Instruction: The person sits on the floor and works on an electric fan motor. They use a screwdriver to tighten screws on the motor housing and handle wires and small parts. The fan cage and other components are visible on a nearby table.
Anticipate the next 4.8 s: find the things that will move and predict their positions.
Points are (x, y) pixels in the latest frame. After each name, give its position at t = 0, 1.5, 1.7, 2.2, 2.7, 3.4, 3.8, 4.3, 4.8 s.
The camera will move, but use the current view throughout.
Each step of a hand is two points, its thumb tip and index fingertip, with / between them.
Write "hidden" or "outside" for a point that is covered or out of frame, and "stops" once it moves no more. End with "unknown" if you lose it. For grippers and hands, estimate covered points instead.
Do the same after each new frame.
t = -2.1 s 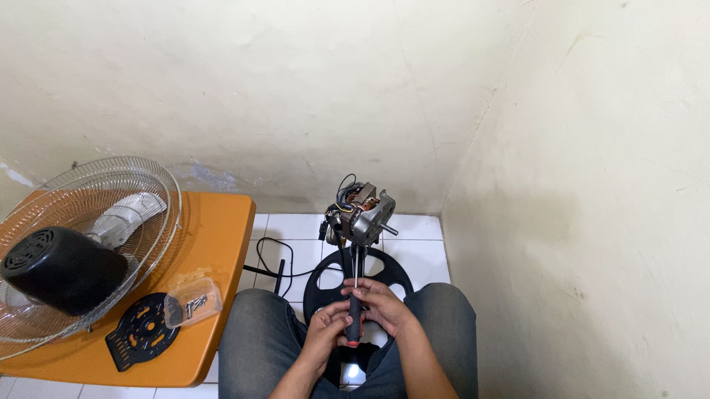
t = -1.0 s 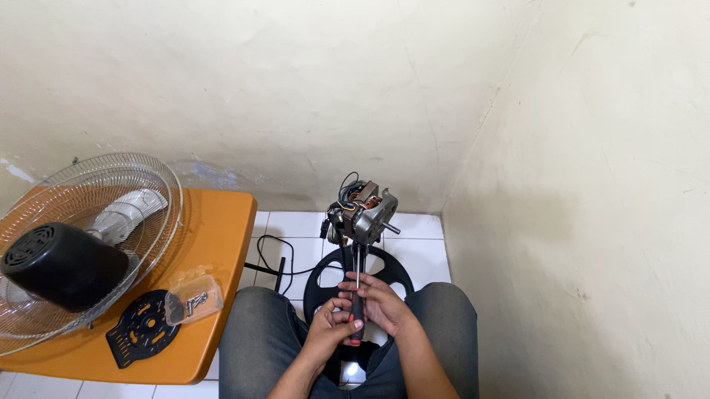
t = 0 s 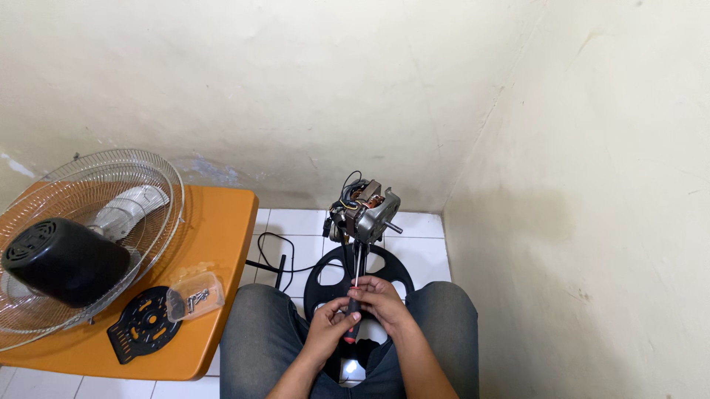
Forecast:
left hand: (360, 313)/(361, 302) (351, 310)/(351, 299) (346, 306)/(346, 298) (362, 319)/(357, 301) (359, 316)/(354, 302) (363, 322)/(353, 299) (349, 315)/(345, 299) (360, 323)/(350, 305) (361, 321)/(352, 303)

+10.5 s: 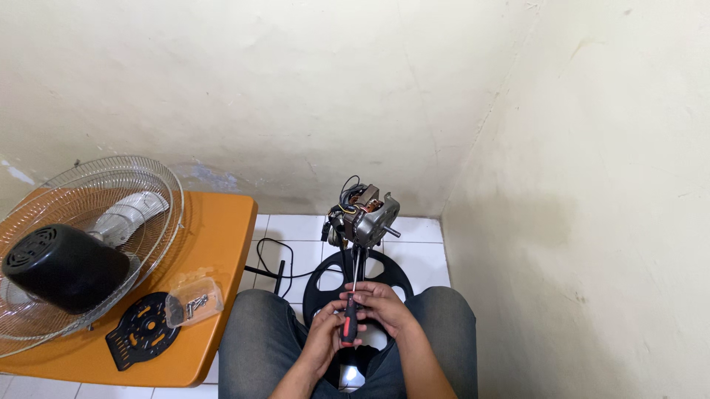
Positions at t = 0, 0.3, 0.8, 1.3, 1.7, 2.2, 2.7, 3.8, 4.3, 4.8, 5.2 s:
left hand: (344, 314)/(352, 304) (362, 324)/(361, 306) (358, 320)/(358, 309) (349, 316)/(354, 304) (361, 326)/(355, 303) (361, 320)/(360, 305) (353, 315)/(357, 307) (349, 314)/(347, 304) (352, 316)/(356, 300) (366, 330)/(355, 301) (350, 322)/(353, 309)

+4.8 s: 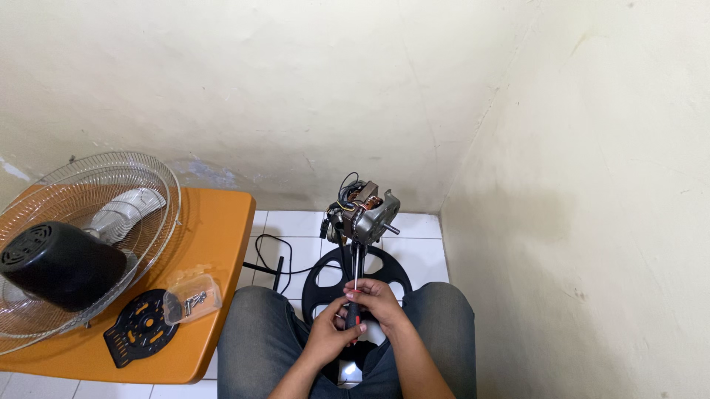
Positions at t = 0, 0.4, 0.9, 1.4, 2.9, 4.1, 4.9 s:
left hand: (365, 327)/(354, 298) (349, 319)/(351, 306) (354, 316)/(347, 303) (363, 325)/(349, 305) (348, 310)/(347, 303) (348, 313)/(352, 306) (352, 318)/(347, 305)

